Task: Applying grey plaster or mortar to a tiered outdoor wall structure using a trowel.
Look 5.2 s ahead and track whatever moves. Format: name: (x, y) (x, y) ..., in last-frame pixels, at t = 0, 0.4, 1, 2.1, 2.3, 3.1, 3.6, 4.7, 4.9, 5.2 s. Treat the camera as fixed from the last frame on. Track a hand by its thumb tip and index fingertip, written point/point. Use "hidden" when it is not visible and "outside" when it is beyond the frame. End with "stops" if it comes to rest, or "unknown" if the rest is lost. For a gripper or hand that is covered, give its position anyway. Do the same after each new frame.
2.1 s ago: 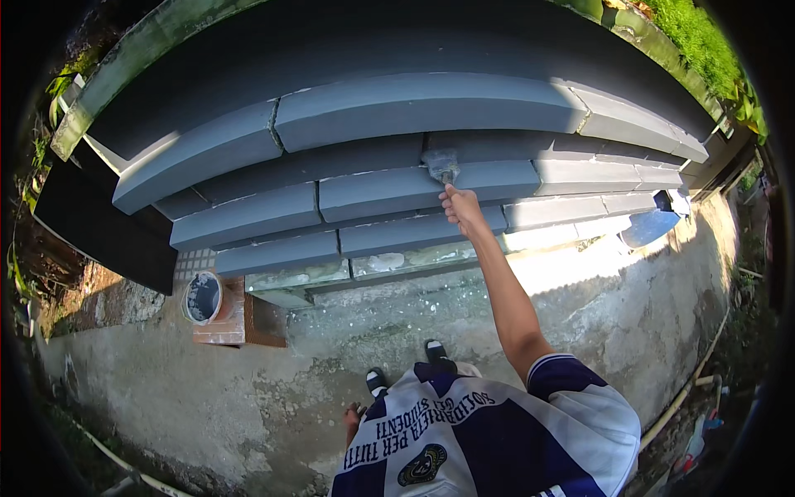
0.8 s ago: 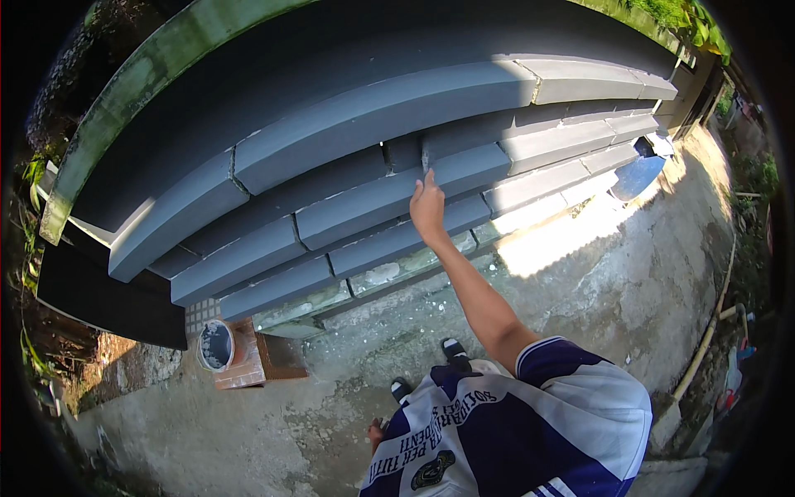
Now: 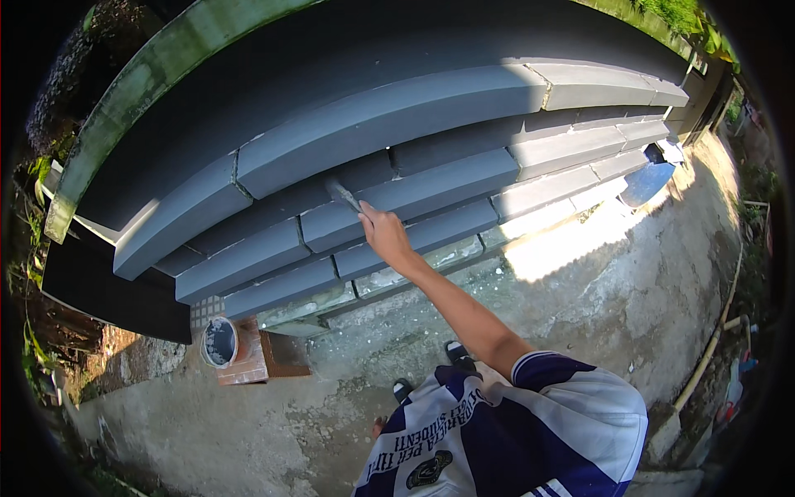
paintbrush with red-tipped handle: (347, 196) (420, 162) (386, 172) (385, 184) (396, 165) (393, 193) (393, 198) (402, 192) (378, 208) (390, 200)
left hand: (378, 411)/(381, 408) (366, 411)/(367, 408) (360, 414)/(365, 410) (357, 422)/(362, 418) (354, 421)/(356, 418) (352, 390)/(350, 387) (374, 328)/(369, 318) (326, 273)/(320, 249) (330, 274)/(320, 248) (332, 270)/(319, 246)
right hand: (371, 210)/(376, 194) (422, 180)/(428, 171) (398, 198)/(396, 181) (396, 195)/(402, 196) (402, 180)/(407, 178) (404, 213)/(403, 197) (403, 220)/(402, 203) (402, 213)/(410, 210) (391, 219)/(399, 210) (392, 217)/(400, 210)

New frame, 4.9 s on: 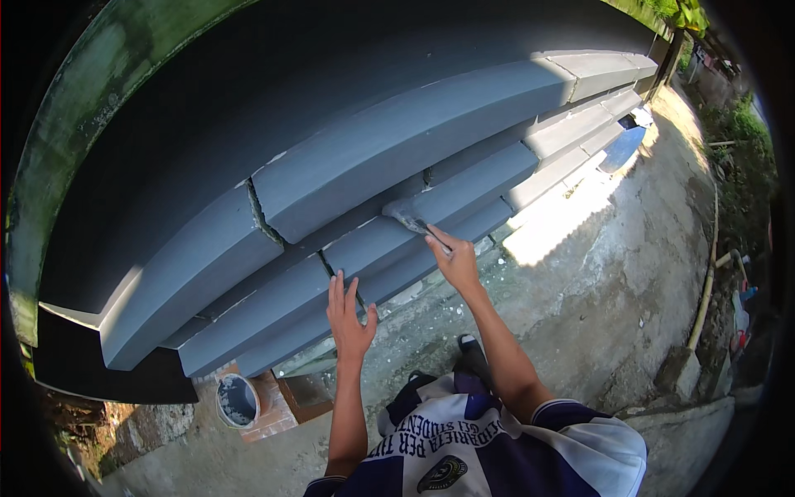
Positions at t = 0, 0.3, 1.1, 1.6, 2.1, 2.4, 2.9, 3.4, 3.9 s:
paintbrush with red-tipped handle: (415, 224) (425, 212) (479, 186) (481, 186) (468, 207) (576, 184) (543, 172) (545, 183) (551, 162)
left hand: (371, 307)/(355, 280) (372, 302)/(352, 278) (373, 283)/(362, 291) (371, 283)/(365, 298) (373, 284)/(365, 299) (376, 286)/(368, 297) (377, 290)/(367, 298) stops
right hand: (433, 234)/(437, 222) (432, 231)/(436, 221) (483, 215)/(483, 205) (497, 200)/(493, 190) (493, 222)/(484, 208) (569, 200)/(577, 187) (550, 189)/(553, 180) (551, 200)/(552, 194) (559, 171)/(559, 161)

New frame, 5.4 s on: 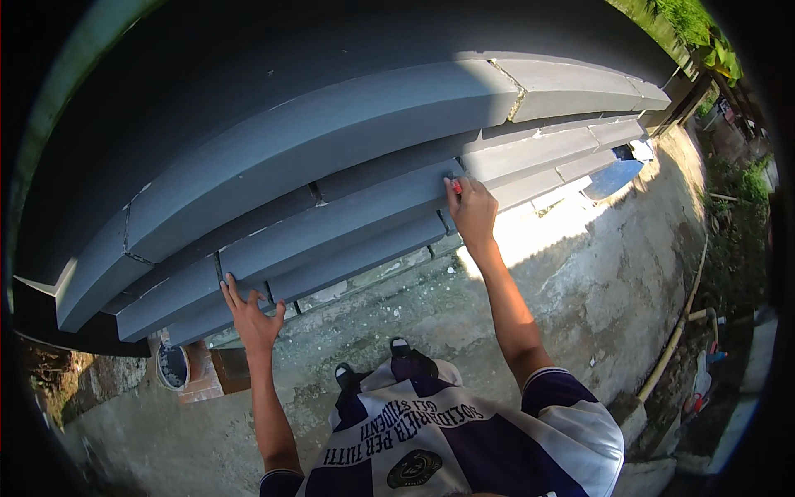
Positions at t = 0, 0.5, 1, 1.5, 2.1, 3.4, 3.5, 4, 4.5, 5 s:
paintbrush with red-tipped handle: (453, 183) (482, 192) (427, 204) (314, 232) (331, 216) (511, 159) (521, 160) (509, 172) (515, 164) (542, 156)
left hand: (275, 302)/(259, 302) (274, 305)/(258, 304) (269, 311)/(256, 309) (269, 309)/(257, 311) (261, 306)/(250, 313) (257, 297)/(249, 301) stops
right hand: (450, 183)/(458, 189) (483, 184)/(488, 187) (422, 209)/(429, 199) (320, 241)/(320, 227) (335, 238)/(332, 225) (518, 166)/(510, 161) (531, 163)/(521, 159) (533, 171)/(525, 167) (521, 169)/(524, 163) (549, 161)/(548, 156)

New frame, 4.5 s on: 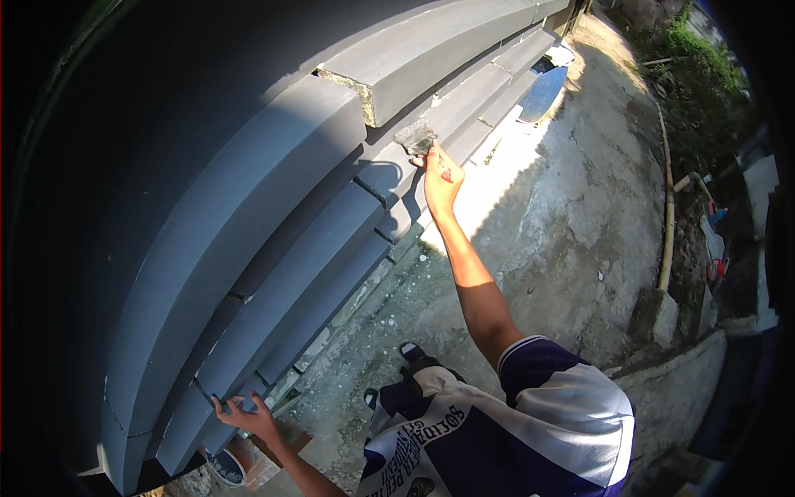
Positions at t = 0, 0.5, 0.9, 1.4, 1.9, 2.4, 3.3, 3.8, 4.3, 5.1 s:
paintbrush with red-tipped handle: (424, 147) (452, 120) (398, 168) (406, 168) (457, 94) (405, 158) (422, 248) (458, 331) (492, 340) (432, 120)
left hand: (247, 395)/(241, 401) (249, 395)/(242, 401) (241, 394)/(237, 400) (247, 395)/(242, 401) (251, 397)/(245, 402) (248, 396)/(244, 403) (259, 401)/(253, 406) (350, 419)/(346, 417) (370, 409)/(365, 399) (253, 356)/(227, 351)
right hand: (432, 149)/(434, 140) (462, 122)/(459, 116) (406, 173)/(402, 166) (414, 172)/(412, 164) (461, 102)/(462, 94) (417, 155)/(415, 145) (450, 242)/(444, 249) (487, 345)/(482, 341) (509, 341)/(506, 341) (444, 101)/(443, 116)

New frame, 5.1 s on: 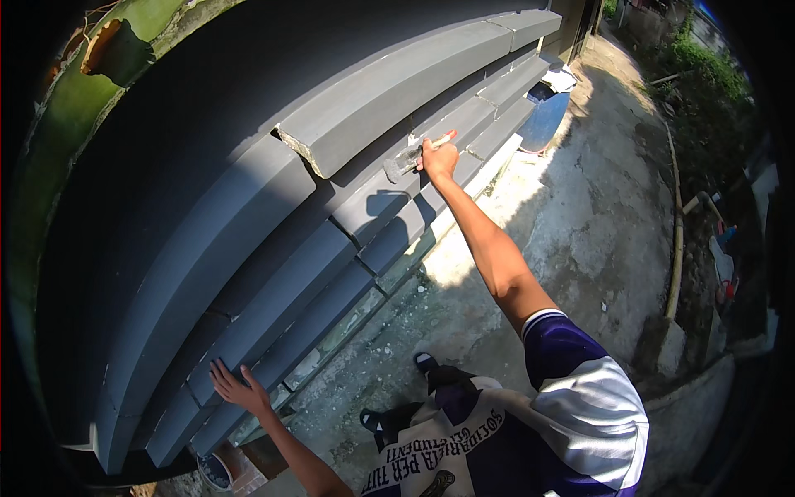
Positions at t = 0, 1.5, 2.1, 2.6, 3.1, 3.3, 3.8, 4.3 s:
paintbrush with red-tipped handle: (411, 159) (344, 230) (218, 363) (201, 406) (218, 330) (201, 376) (288, 294) (214, 374)
left hand: (239, 369)/(217, 362) (244, 367)/(219, 363) (238, 397)/(226, 385) (212, 416)/(199, 406) (207, 430)/(194, 422) (204, 428)/(193, 420) (202, 428)/(192, 420) (210, 415)/(194, 403)
right hand: (422, 140)/(421, 155) (347, 238)/(356, 231) (224, 370)/(220, 365) (202, 414)/(196, 405) (211, 333)/(216, 333) (197, 383)/(194, 379) (283, 280)/(299, 286) (214, 373)/(218, 366)

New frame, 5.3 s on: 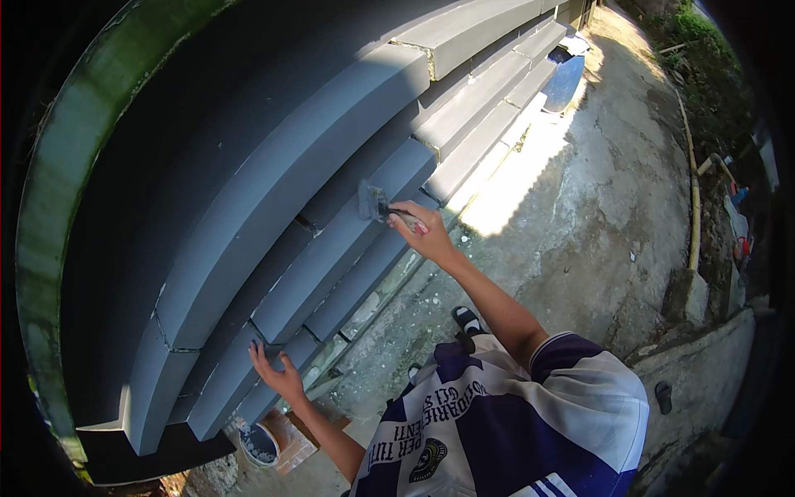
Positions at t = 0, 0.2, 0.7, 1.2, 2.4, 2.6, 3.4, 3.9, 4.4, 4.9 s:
paintbrush with red-tipped handle: (384, 209) (445, 158) (373, 258) (355, 291) (403, 210) (391, 236) (424, 151) (438, 195) (438, 272) (503, 308)
left hand: (279, 357)/(260, 345) (281, 353)/(261, 340) (285, 353)/(268, 341) (307, 361)/(288, 346) (303, 342)/(285, 325) (308, 338)/(291, 323) (352, 344)/(334, 334) (405, 357)/(391, 343) (409, 388)/(400, 375) (432, 396)/(427, 382)
right hand: (394, 221)/(394, 210) (433, 177)/(435, 174) (384, 270)/(383, 263) (367, 296)/(366, 291) (394, 218)/(407, 214) (401, 217)/(406, 214) (429, 166)/(425, 155) (452, 191)/(452, 186) (459, 252)/(454, 253) (507, 318)/(500, 317)

